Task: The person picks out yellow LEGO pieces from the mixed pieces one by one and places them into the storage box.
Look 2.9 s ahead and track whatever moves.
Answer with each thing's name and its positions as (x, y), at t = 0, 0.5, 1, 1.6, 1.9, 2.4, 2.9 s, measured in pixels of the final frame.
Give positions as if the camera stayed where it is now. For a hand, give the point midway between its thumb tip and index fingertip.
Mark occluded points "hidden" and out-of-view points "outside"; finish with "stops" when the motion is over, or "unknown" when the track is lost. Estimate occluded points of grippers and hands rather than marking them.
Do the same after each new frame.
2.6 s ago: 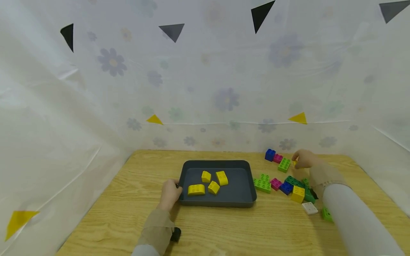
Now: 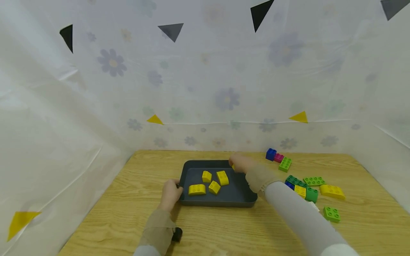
right hand: (236, 168) (231, 172) (230, 175) (230, 176) (230, 176) (228, 174) unknown

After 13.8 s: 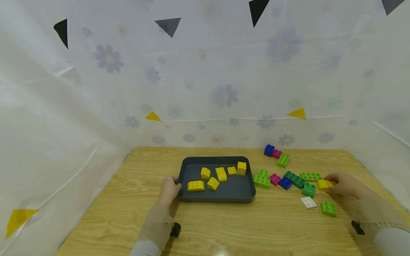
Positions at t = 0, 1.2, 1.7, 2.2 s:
long curved yellow LEGO brick: (327, 186) (326, 179) (312, 165) hidden
right hand: (327, 185) (326, 179) (310, 166) unknown

